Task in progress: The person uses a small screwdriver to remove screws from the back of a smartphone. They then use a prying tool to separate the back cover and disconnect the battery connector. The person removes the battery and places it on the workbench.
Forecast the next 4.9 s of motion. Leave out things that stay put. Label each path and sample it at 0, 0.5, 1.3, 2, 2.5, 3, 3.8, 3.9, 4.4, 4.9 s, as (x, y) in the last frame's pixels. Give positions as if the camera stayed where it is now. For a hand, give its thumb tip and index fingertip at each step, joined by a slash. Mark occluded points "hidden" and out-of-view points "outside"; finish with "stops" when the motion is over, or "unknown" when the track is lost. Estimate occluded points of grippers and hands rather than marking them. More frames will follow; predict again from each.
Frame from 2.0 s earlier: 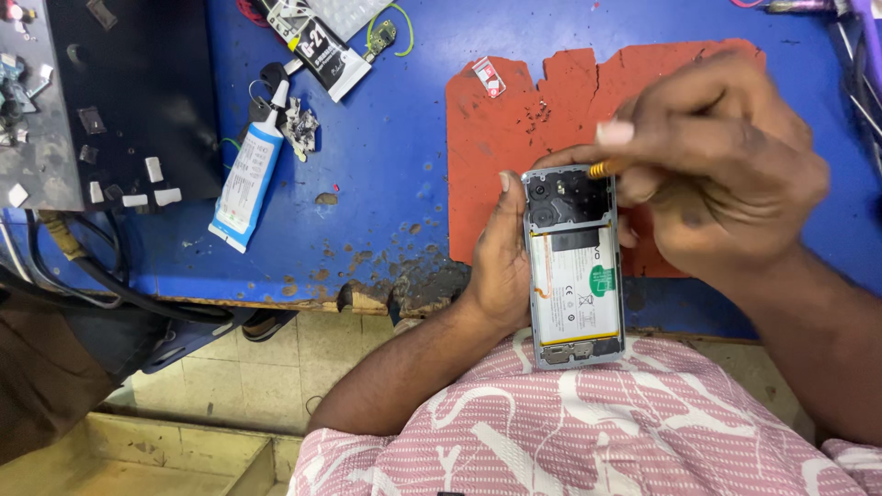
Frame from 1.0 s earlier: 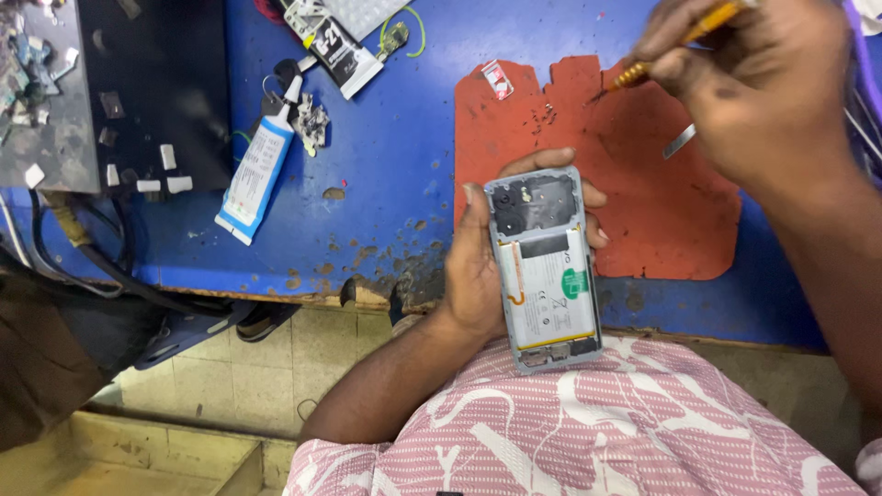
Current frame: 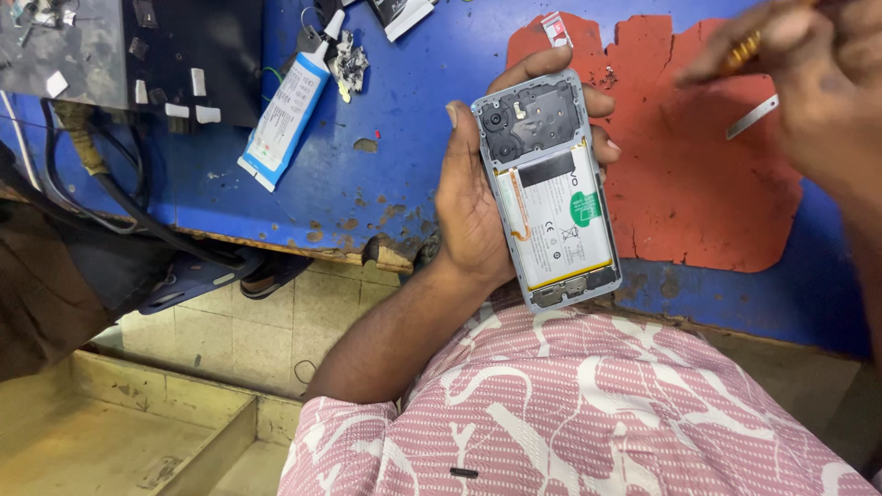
small gold screwdriver: (747, 50) (769, 154) (833, 183) stops
opened smartphone body: (547, 192) (576, 175) (813, 177) (831, 174) (826, 180) (797, 195) (766, 219) (759, 226) (710, 198) (701, 206)
gray-blue phone frame: (547, 192) (576, 175) (813, 177) (834, 167) (827, 176) (798, 193) (765, 221) (758, 229) (710, 198) (701, 206)
black motherboard cover plate: (529, 120) (561, 98) hidden hidden hidden hidden hidden hidden hidden hidden
silver Vivo battery: (554, 214) (582, 201) hidden hidden hidden hidden hidden hidden hidden hidden
left hand: (443, 102)/(554, 79) (469, 80)/(587, 56) (728, 158)/(775, 139) (800, 173)/(818, 146) (728, 197)/(829, 148) (705, 233)/(786, 164) (678, 254)/(695, 218) (678, 259)/(694, 227) (657, 238)/(744, 178) (669, 239)/(707, 195)
right hand: (792, 21)/(741, 58) (776, 176)/(789, 145) (834, 173)/(871, 154) (818, 188)/(855, 139) (760, 198)/(827, 149) (740, 213)/(840, 163) (709, 253)/(795, 189) (703, 251)/(781, 192) (666, 211)/(688, 166) (693, 232)/(717, 200)

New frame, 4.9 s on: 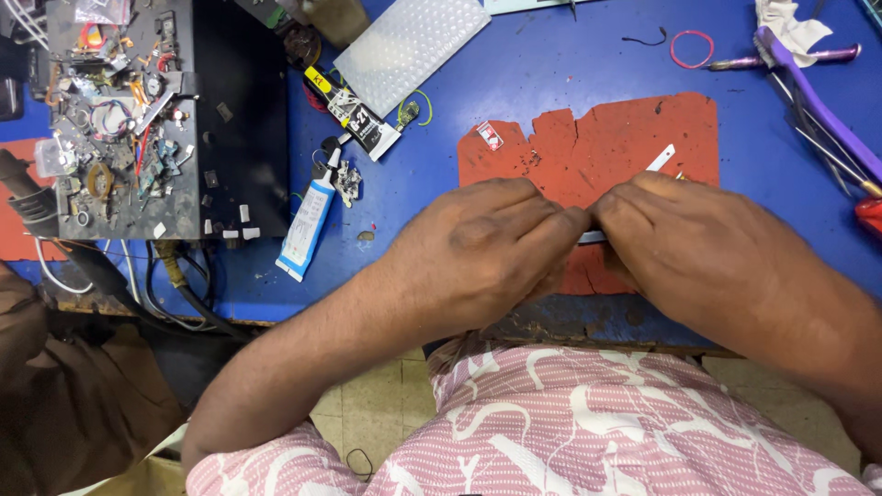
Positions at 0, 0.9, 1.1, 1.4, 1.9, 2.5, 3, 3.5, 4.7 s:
opened smartphone body: (590, 237) (578, 241) (588, 241) (627, 230) (653, 234) (667, 221) (694, 195) (683, 203) (673, 230)
gray-blue phone frame: (590, 237) (578, 241) (588, 241) (627, 230) (653, 234) (668, 221) (695, 187) (684, 195) (673, 230)
left hand: (559, 265)/(566, 229) (523, 273)/(514, 261) (538, 265)/(530, 255) (574, 265)/(571, 249) (611, 262)/(591, 245) (633, 248)/(616, 232) (618, 214)/(658, 176) (634, 210)/(644, 182) (607, 268)/(629, 216)
right hand: (607, 259)/(616, 231) (609, 252)/(607, 227) (605, 259)/(603, 219) (622, 254)/(638, 195) (629, 250)/(651, 194) (643, 236)/(679, 176) (683, 209)/(728, 160) (662, 219)/(704, 170) (656, 216)/(685, 203)

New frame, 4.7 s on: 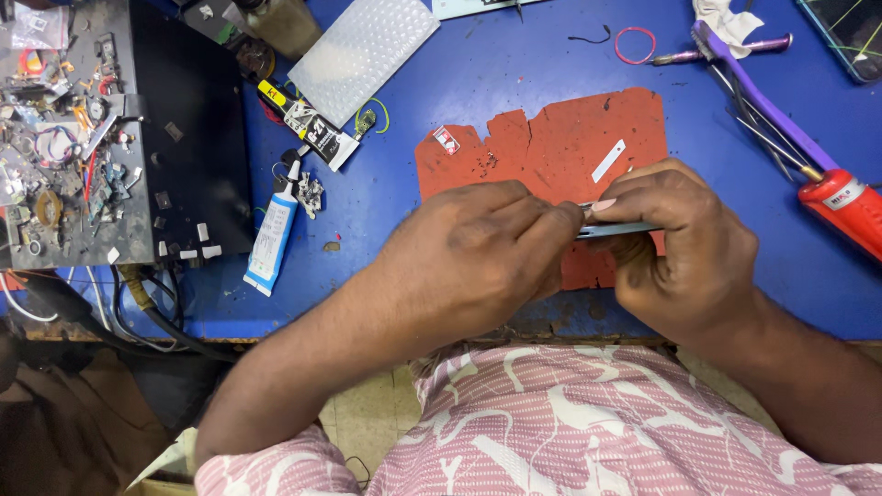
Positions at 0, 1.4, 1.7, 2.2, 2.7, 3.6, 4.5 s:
opened smartphone body: (613, 229) (501, 232) (507, 235) (531, 242) (544, 241) (550, 233) (550, 233)
gray-blue phone frame: (613, 229) (460, 242) (462, 244) (497, 243) (518, 239) (535, 221) (519, 215)
black motherboard cover plate: hidden (427, 241) (414, 240) (450, 246) (469, 239) (490, 236) (442, 225)
silver Vivo battery: hidden hidden (535, 241) (550, 242) (565, 239) stops
left hand: (553, 270)/(567, 219) (559, 265)/(445, 169) (516, 286)/(447, 174) (485, 303)/(464, 217) (457, 246)/(464, 224) (530, 231)/(527, 188) (444, 255)/(437, 238)
right hand: (603, 214)/(622, 202) (496, 283)/(492, 210) (547, 293)/(523, 204) (570, 293)/(546, 218) (579, 293)/(563, 215) (576, 286)/(568, 202) (564, 284)/(563, 205)

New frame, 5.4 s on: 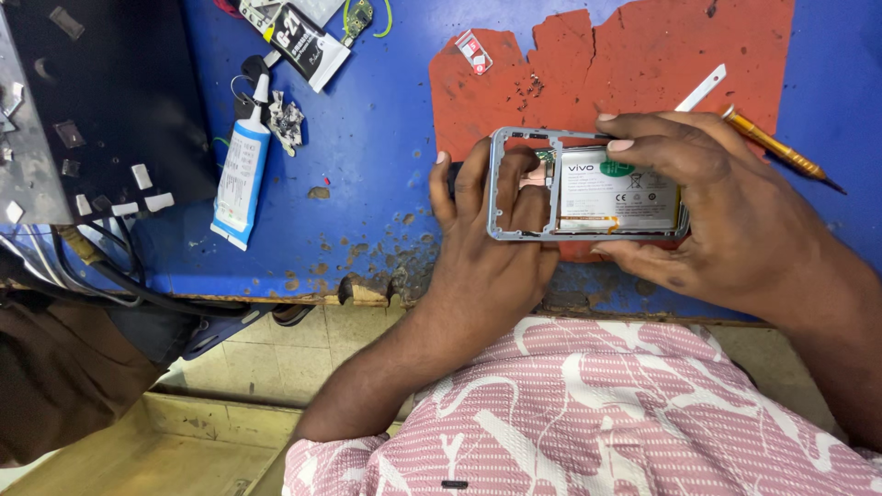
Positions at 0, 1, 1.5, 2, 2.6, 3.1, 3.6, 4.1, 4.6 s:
opened smartphone body: (597, 192) (597, 192) (586, 196) (583, 174) (553, 201) (564, 205) (532, 179) (530, 194) (521, 182)
gray-blue phone frame: (590, 186) (691, 26) outside stops
black motherboard cover plate: hidden hidden (472, 215) (399, 180) stops
silver Vivo battery: (617, 192) (617, 192) (604, 196) (612, 190) (558, 236) (564, 240) (545, 210) (547, 219) (539, 203)
left hand: (549, 240)/(540, 188) (523, 249)/(505, 177) (506, 249)/(483, 153) (486, 247)/(421, 134) (551, 220)/(578, 175) (563, 228)/(588, 199) (463, 184)/(577, 158) (483, 241)/(569, 183) (562, 217)/(579, 170)
right hand: (604, 251)/(620, 146) (670, 106)/outside (616, 259)/(598, 140) (578, 242)/(670, 124) (606, 188)/(581, 172) (625, 184)/(615, 171) (592, 212)/(630, 163) (611, 188)/(630, 147) (585, 197)/(624, 193)

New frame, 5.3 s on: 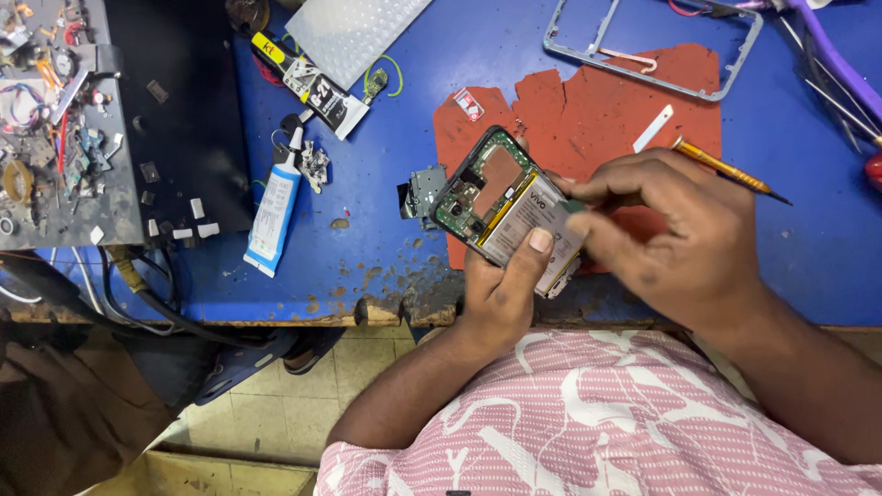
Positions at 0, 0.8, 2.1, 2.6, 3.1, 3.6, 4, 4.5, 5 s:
opened smartphone body: (515, 211) (504, 206) (509, 212) (514, 209) (526, 205) (533, 223) (546, 237) (549, 240) (523, 235)
silver Vivo battery: (532, 231) (525, 224) (526, 236) (533, 232) (534, 234) (536, 252) (549, 268) (550, 271) (533, 262)
left hand: (539, 237)/(553, 199) (514, 224)/(528, 170) (509, 247)/(524, 153) (487, 235)/(535, 171) (474, 240)/(558, 189) (476, 212)/(562, 202) (482, 221)/(568, 227) (483, 225)/(569, 231) (453, 229)/(558, 172)
right hand: (576, 217)/(591, 190) (597, 200)/(592, 176) (578, 205)/(581, 210) (578, 209)/(593, 210) (554, 236)/(594, 211) (569, 258)/(575, 251) (586, 282)/(589, 271) (587, 279)/(598, 286) (590, 275)/(603, 268)

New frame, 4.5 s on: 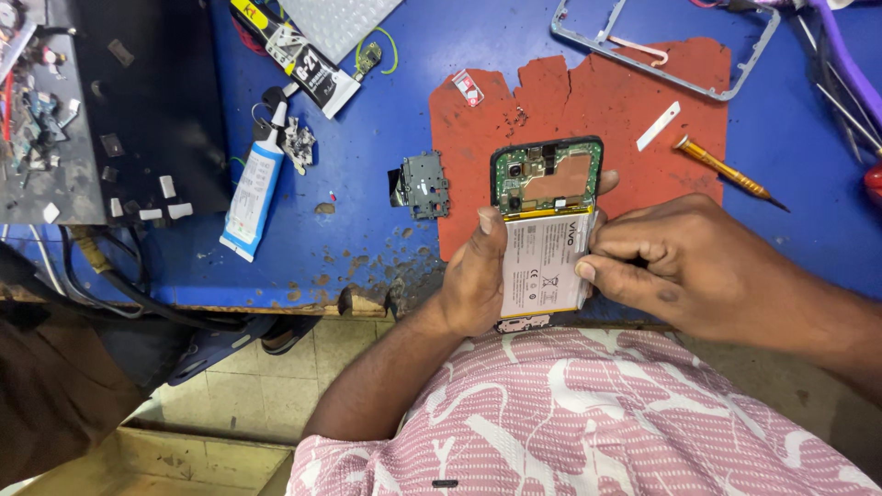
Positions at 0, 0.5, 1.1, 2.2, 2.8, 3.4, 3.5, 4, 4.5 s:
opened smartphone body: (546, 231) (524, 228) (501, 222) (507, 204) (532, 211) (534, 226) (536, 226) (542, 239) (526, 207)
silver Vivo battery: (546, 263) (533, 256) (519, 253) (526, 237) (537, 240) (536, 255) (538, 255) (541, 267) (538, 275)
left hand: (480, 213)/(566, 223) (452, 219)/(561, 161) (403, 246)/(533, 159) (426, 230)/(542, 143) (479, 232)/(559, 192) (477, 203)/(561, 214) (476, 204)/(572, 208) (479, 205)/(583, 206) (472, 210)/(544, 210)
right hand: (587, 275)/(596, 282) (589, 270)/(602, 263) (575, 248)/(570, 243) (633, 238)/(629, 218) (569, 236)/(605, 221) (573, 265)/(578, 257) (569, 266)/(583, 265) (576, 281)/(593, 289) (587, 315)/(601, 307)

